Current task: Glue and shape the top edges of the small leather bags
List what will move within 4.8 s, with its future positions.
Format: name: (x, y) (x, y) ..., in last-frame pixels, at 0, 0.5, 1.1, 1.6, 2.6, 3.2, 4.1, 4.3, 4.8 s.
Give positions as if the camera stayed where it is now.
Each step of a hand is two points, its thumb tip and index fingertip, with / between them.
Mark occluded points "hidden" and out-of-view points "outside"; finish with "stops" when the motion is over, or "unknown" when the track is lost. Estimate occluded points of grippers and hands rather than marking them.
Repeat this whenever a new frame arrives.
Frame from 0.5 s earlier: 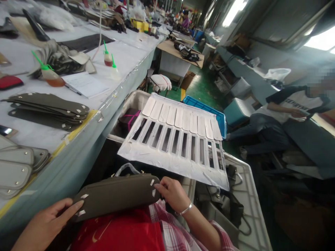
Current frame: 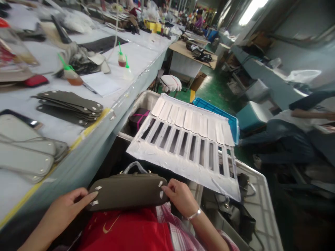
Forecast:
left hand: (99, 193)/(89, 205) (94, 191)/(87, 201) (94, 191)/(86, 200) (120, 198)/(120, 180) (163, 202)/(165, 180) (82, 195)/(82, 199) (90, 191)/(86, 198) (92, 191)/(86, 199) (94, 192)/(86, 195)
right hand: (166, 187)/(171, 194) (163, 186)/(170, 194) (161, 186)/(169, 194) (166, 188)/(171, 195) (169, 188)/(175, 195) (142, 193)/(147, 174) (95, 211)/(100, 179) (96, 211)/(99, 180) (92, 212)/(100, 178)

